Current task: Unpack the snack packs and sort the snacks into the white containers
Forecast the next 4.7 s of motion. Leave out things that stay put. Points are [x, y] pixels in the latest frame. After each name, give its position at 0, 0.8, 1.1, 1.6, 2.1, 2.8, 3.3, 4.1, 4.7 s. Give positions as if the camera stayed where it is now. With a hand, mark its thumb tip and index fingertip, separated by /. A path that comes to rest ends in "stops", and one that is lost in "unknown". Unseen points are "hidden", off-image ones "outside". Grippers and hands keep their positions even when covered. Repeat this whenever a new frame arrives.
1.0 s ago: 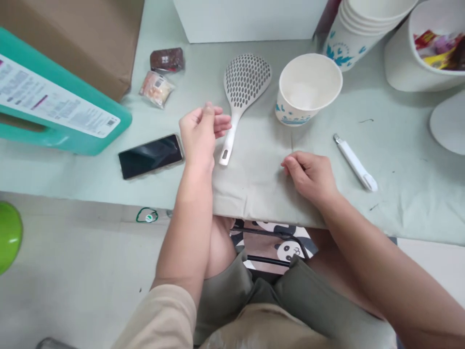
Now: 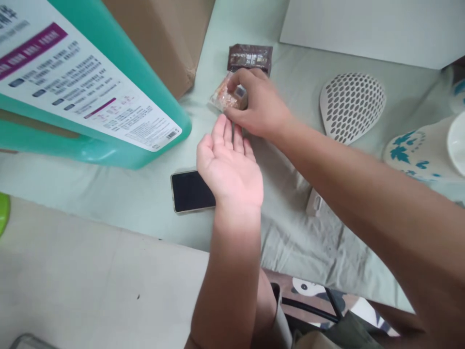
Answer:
small orange-and-white snack pack: [228, 96] [434, 208] [458, 208] outside [445, 227] [442, 228] [433, 219] [415, 200] [410, 194]
clear plastic wrap: [227, 96] [433, 204] [456, 205] outside [442, 225] [440, 224] [431, 216] [414, 197] [409, 193]
left hand: [209, 125]/[229, 105] outside/[447, 195] outside outside outside/[464, 204] outside outside/[458, 201] outside/[440, 180] outside/[440, 175]
right hand: [230, 109]/[229, 96] [426, 228]/[453, 218] outside outside [459, 232]/outside outside/[453, 266] outside/[463, 289] outside/[457, 296] [448, 275]/[456, 297]

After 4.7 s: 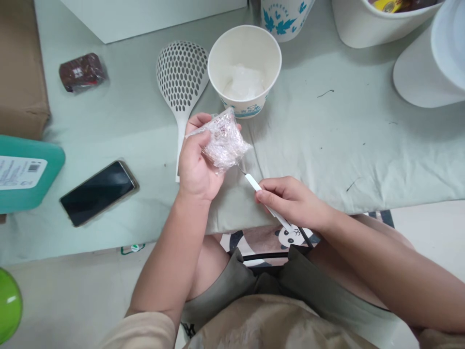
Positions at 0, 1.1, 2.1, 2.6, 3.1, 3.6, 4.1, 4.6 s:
small orange-and-white snack pack: [224, 142] [267, 164] [257, 202] [252, 176] [254, 171] [268, 161] [260, 161] [235, 145]
clear plastic wrap: [225, 141] [269, 164] [289, 188] [267, 136] [267, 134] [268, 131] [262, 136] [238, 154]
white utility knife: [266, 201] [332, 144] stops
left hand: [210, 124]/[209, 121] [263, 141]/[270, 133] [281, 184]/[278, 189] [258, 150]/[262, 162] [255, 144]/[263, 154] [281, 161]/[273, 148] [266, 145]/[269, 145] [227, 119]/[240, 125]
right hand: [250, 195]/[273, 207] [281, 172]/[296, 164] [311, 146]/[308, 149] [296, 181]/[309, 143] unknown

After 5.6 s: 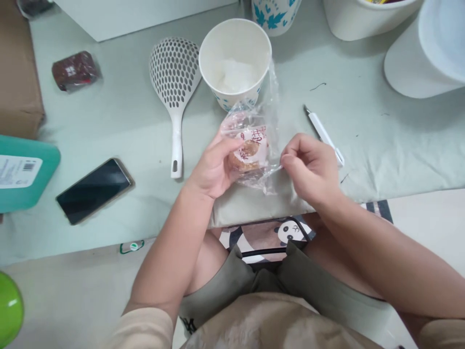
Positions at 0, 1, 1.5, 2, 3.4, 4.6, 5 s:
small orange-and-white snack pack: [249, 149] [255, 159] [261, 165] [288, 154] outside stops
clear plastic wrap: [259, 139] [266, 154] [269, 144] [266, 149] [289, 136] [284, 148] [276, 146]
left hand: [247, 137]/[251, 117] [250, 128]/[257, 127] [260, 133]/[258, 138] [243, 121]/[248, 135] [273, 106]/[265, 128] [266, 136]/[254, 130] [233, 106]/[229, 126]
right hand: [284, 160]/[291, 167] [263, 158]/[280, 143] [259, 168]/[271, 155] [288, 148]/[297, 139] [364, 70]/[381, 40] [328, 106]/[318, 124] [330, 101]/[325, 122]

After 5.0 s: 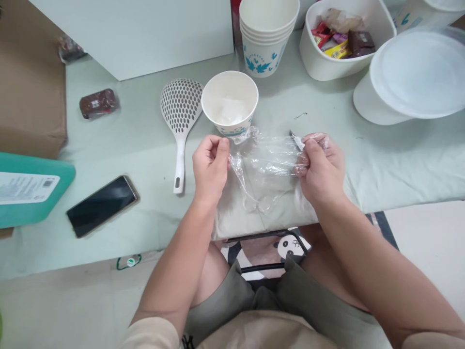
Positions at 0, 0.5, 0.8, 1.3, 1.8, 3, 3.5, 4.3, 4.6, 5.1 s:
clear plastic wrap: [265, 167] [260, 162] [272, 158] [287, 156] [291, 149] [264, 151] [267, 151] [262, 209] [248, 218] [251, 195]
left hand: [229, 136]/[226, 151] [213, 127]/[205, 145] [235, 142]/[219, 141] [255, 185]/[255, 174] [231, 168]/[218, 161] [220, 156]/[212, 155] [236, 169]/[226, 164] [217, 176]/[211, 172] [225, 167]/[218, 171] [212, 162]/[202, 158]
right hand: [305, 132]/[305, 147] [309, 130]/[311, 147] [324, 126]/[323, 142] [337, 130]/[344, 140] [360, 133]/[378, 133] [295, 168]/[306, 164] [290, 166]/[281, 165] [289, 177]/[289, 172] [260, 193]/[255, 167] [284, 150]/[293, 163]

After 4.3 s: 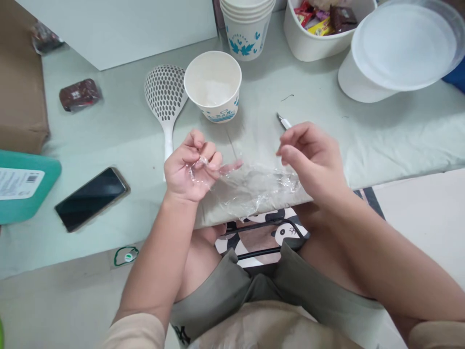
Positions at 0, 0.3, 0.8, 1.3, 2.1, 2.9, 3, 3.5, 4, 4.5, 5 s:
clear plastic wrap: [247, 187] [235, 197] [236, 175] [232, 167] [237, 144] [231, 152] [236, 152] [245, 144] [238, 161] [235, 147] [230, 139]
left hand: [200, 156]/[194, 152] [208, 147]/[201, 152] [195, 144]/[186, 140] [179, 134]/[168, 134] [206, 140]/[206, 139] [196, 137]/[198, 134] [196, 136]/[199, 134] [206, 152]/[203, 148] [197, 147]/[201, 151] [203, 146]/[184, 127] [198, 129]/[185, 143]
right hand: [271, 153]/[272, 149] [244, 171]/[241, 148] [265, 126]/[277, 141] [270, 121]/[283, 132] [288, 111]/[274, 124] [259, 148]/[259, 146] [265, 142]/[264, 142] [285, 133]/[291, 134] [280, 132]/[277, 152] [276, 129]/[286, 119] [259, 106]/[268, 104]

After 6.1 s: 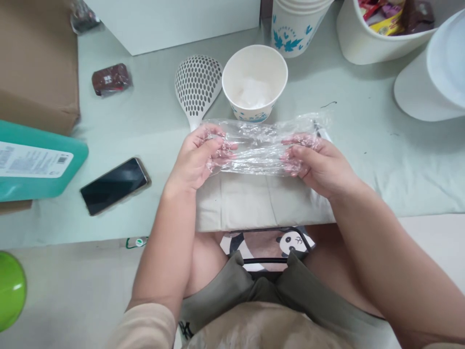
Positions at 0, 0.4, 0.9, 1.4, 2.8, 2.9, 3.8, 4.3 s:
clear plastic wrap: [260, 147] [258, 151] [252, 154] [251, 150] [256, 181] [252, 181] [252, 166] [264, 169]
left hand: [227, 137]/[221, 137] [223, 137]/[216, 142] [226, 137]/[206, 143] [219, 137]/[201, 121] [257, 171]/[239, 152] [252, 163]/[231, 146] [200, 134]/[187, 118] [254, 162]/[263, 160]
right hand: [283, 148]/[285, 144] [297, 143]/[299, 140] [289, 149]/[297, 174] [282, 161]/[291, 158] [250, 195]/[259, 206] [249, 197]/[258, 212] [260, 202]/[256, 218] [281, 187]/[259, 195]

